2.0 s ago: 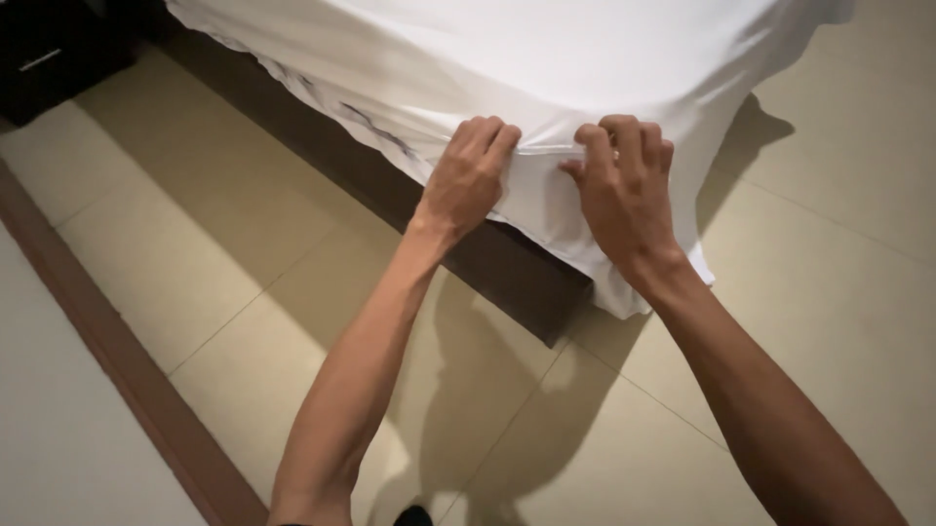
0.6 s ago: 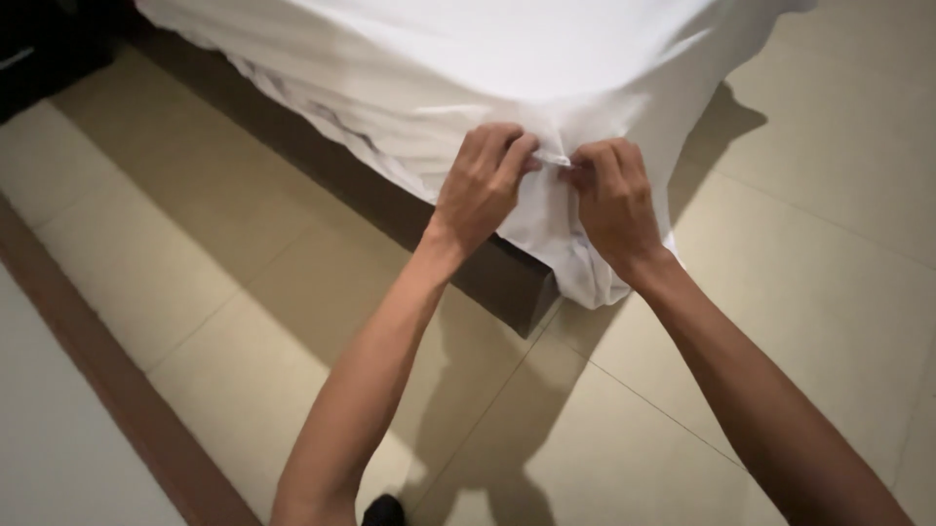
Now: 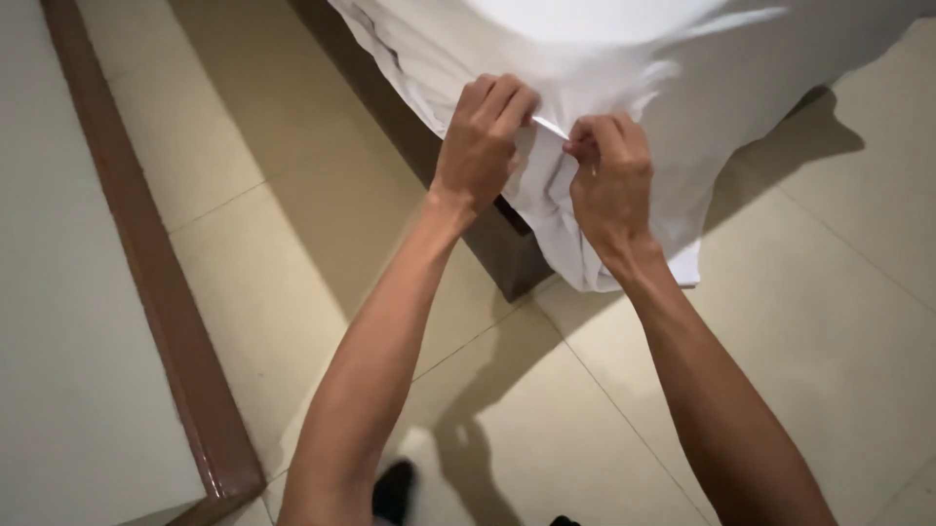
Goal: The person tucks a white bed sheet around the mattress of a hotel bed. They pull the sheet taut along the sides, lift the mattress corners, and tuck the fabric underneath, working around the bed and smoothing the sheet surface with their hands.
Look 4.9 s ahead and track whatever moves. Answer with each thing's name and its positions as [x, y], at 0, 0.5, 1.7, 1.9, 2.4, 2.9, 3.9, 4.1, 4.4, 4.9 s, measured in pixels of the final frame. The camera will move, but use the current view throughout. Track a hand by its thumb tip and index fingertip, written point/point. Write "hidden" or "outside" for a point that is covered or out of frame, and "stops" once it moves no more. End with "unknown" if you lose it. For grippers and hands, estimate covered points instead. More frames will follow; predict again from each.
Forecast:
white bed sheet: [614, 80] [615, 85] [421, 205] [426, 202] [454, 217] [541, 181] [560, 181] [560, 190] [555, 197] [555, 200]
left hand: [520, 124]/[530, 109] [536, 121]/[542, 112] [418, 345]/[431, 319] [435, 356]/[452, 333] [451, 369]/[466, 325] [495, 364]/[491, 314] [509, 381]/[508, 335] [519, 383]/[505, 329] [522, 384]/[510, 333] [515, 374]/[512, 317]
right hand: [583, 143]/[576, 141] [585, 146]/[590, 140] [460, 336]/[469, 320] [466, 366]/[466, 329] [488, 373]/[483, 334] [511, 354]/[501, 314] [528, 359]/[514, 314] [524, 361]/[512, 316] [530, 356]/[513, 315] [558, 350]/[529, 311]

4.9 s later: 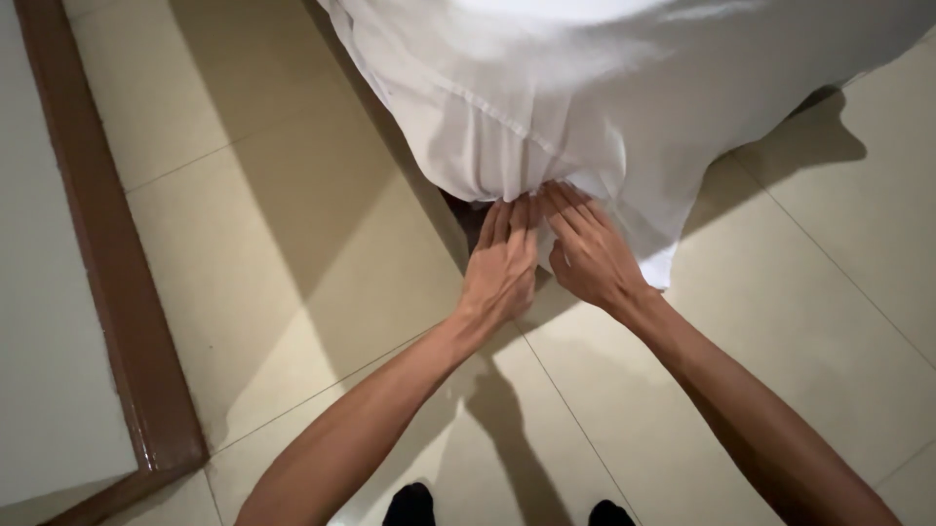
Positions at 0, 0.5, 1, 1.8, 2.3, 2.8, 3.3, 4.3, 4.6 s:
white bed sheet: [592, 80] [609, 79] [571, 79] [555, 97] [565, 99] [571, 106] [492, 110] [436, 134] [491, 117]
left hand: [520, 262]/[527, 202] [541, 255]/[543, 199] [559, 245]/[584, 185] [553, 267]/[557, 205] [559, 241]/[567, 199] [547, 244]/[574, 202] [543, 266]/[574, 231] [550, 283]/[554, 276] [578, 246]/[593, 234]
right hand: [567, 242]/[545, 197] [559, 248]/[554, 188] [606, 216]/[600, 173] [568, 227]/[569, 183] [570, 232]/[574, 184] [603, 243]/[602, 194] [625, 277]/[644, 226] [626, 277]/[623, 260] [627, 272]/[639, 242]

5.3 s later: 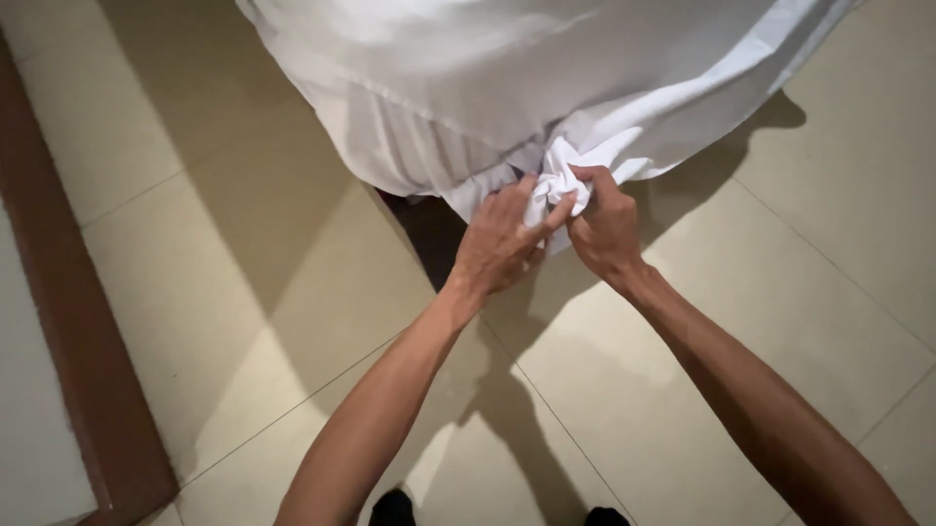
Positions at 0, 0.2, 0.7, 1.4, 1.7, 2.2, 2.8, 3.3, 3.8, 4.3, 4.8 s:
white bed sheet: [526, 80] [518, 75] [529, 68] [505, 68] [506, 65] [518, 74] [520, 74] [535, 78] [532, 81] [497, 75] [457, 78]
left hand: [537, 236]/[573, 197] [525, 207]/[556, 175] [537, 193]/[544, 160] [507, 168]/[511, 156] [514, 198]/[515, 158] [523, 214]/[523, 166] [521, 216]/[511, 179] [506, 238]/[509, 180] [507, 261]/[504, 200] [501, 254]/[507, 189] [507, 247]/[516, 188]
right hand: [565, 194]/[573, 172] [561, 193]/[570, 161] [572, 186]/[572, 160] [556, 203]/[558, 160] [543, 192]/[534, 151] [540, 186]/[536, 160] [537, 188]/[528, 167] [540, 205]/[527, 179] [522, 248]/[516, 200] [528, 237]/[518, 210] [549, 238]/[568, 202]

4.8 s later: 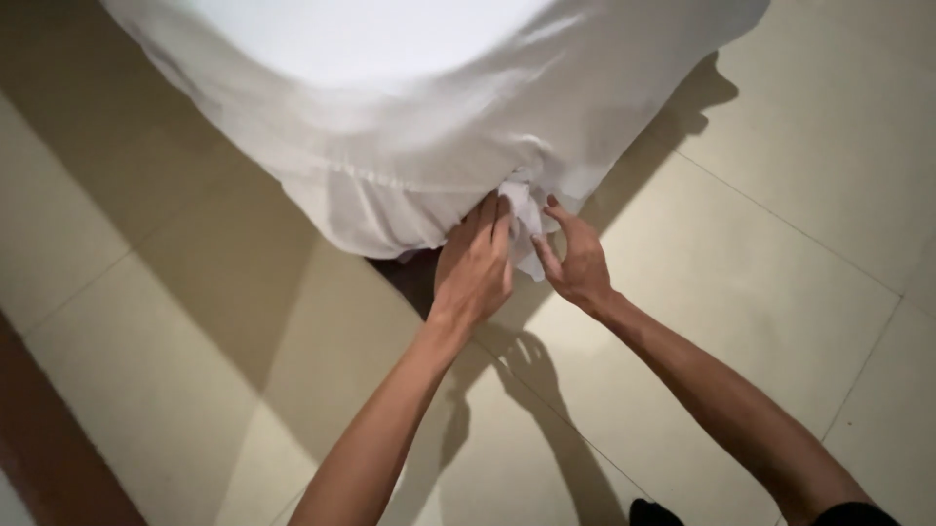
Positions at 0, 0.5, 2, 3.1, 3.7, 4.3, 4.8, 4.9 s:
white bed sheet: [431, 102] [409, 124] [523, 103] [500, 111] [514, 82] [479, 69] [464, 78] [466, 77]
left hand: [499, 256]/[501, 199] [504, 243]/[521, 203] [547, 216]/[527, 189] [559, 213]/[549, 171] [568, 210]/[559, 163] [555, 175]/[547, 169] [567, 152]/[562, 149] [567, 153]/[560, 147]
right hand: [535, 243]/[549, 207] [501, 261]/[554, 209] [574, 176]/[565, 151] [581, 176]/[562, 152] [585, 178]/[568, 149] [583, 171]/[591, 135] [598, 141]/[598, 121] [602, 138]/[596, 118]

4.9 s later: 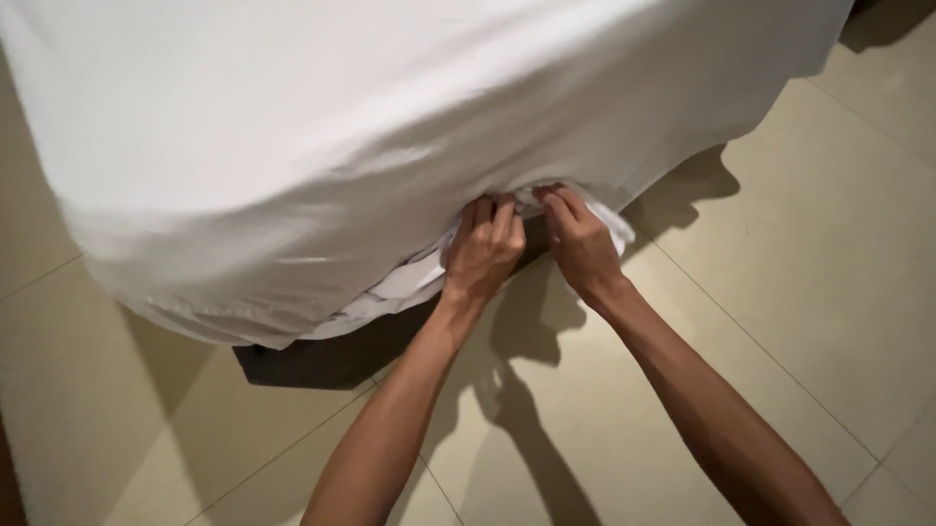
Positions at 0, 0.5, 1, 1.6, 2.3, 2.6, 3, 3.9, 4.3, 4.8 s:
white bed sheet: [395, 131] [399, 148] [390, 125] [406, 130] [431, 164] [433, 172] [424, 177] [449, 145] [493, 115] [521, 126]
left hand: [505, 227]/[500, 219] [508, 238]/[502, 214] [518, 253]/[513, 214] [530, 255]/[533, 208] [546, 250]/[542, 222] [543, 248]/[541, 218] [554, 245]/[545, 223] [631, 206]/[623, 176] [634, 195]/[623, 170] [642, 176]/[642, 148]
right hand: [550, 214]/[541, 193] [550, 238]/[537, 196] [542, 229]/[536, 193] [567, 230]/[552, 197] [565, 247]/[560, 203] [560, 235]/[557, 201] [565, 240]/[559, 199] [648, 204]/[655, 150] [648, 209]/[651, 153] [670, 179]/[672, 127]

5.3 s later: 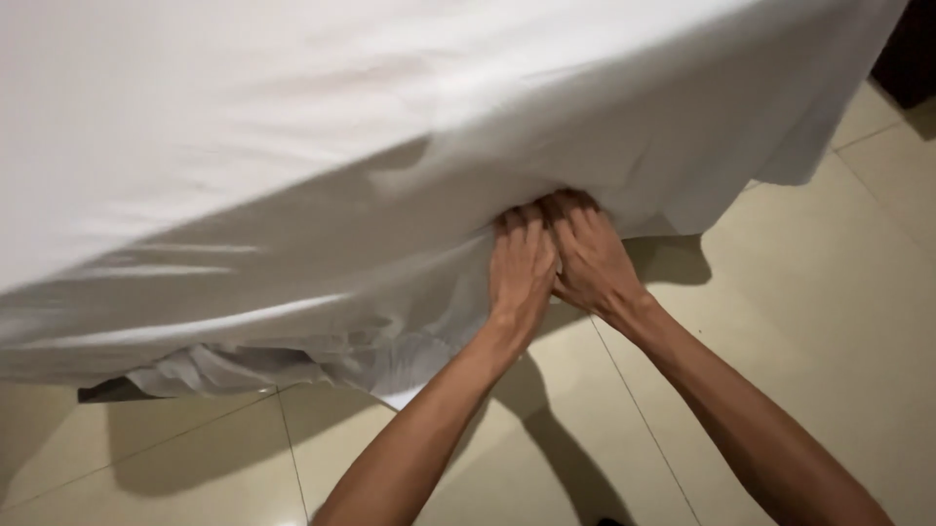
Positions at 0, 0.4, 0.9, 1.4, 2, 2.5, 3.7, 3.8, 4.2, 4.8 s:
white bed sheet: [395, 168] [380, 157] [395, 163] [390, 143] [409, 133] [375, 93] [401, 84] [403, 90] [398, 75] [425, 58]
left hand: [536, 257]/[534, 219] [535, 262]/[548, 211] [559, 236]/[560, 196] [602, 252]/[609, 195] [638, 243]/[641, 188] [632, 215]/[635, 169] [671, 14]/outside [681, 6]/outside [675, 19]/[696, 1] [666, 22]/[682, 9]
right hand: [537, 262]/[547, 204] [595, 245]/[603, 188] [580, 252]/[581, 190] [637, 239]/[639, 185] [645, 232]/[650, 168] [653, 214]/[671, 154] outside outside outside [768, 3]/outside

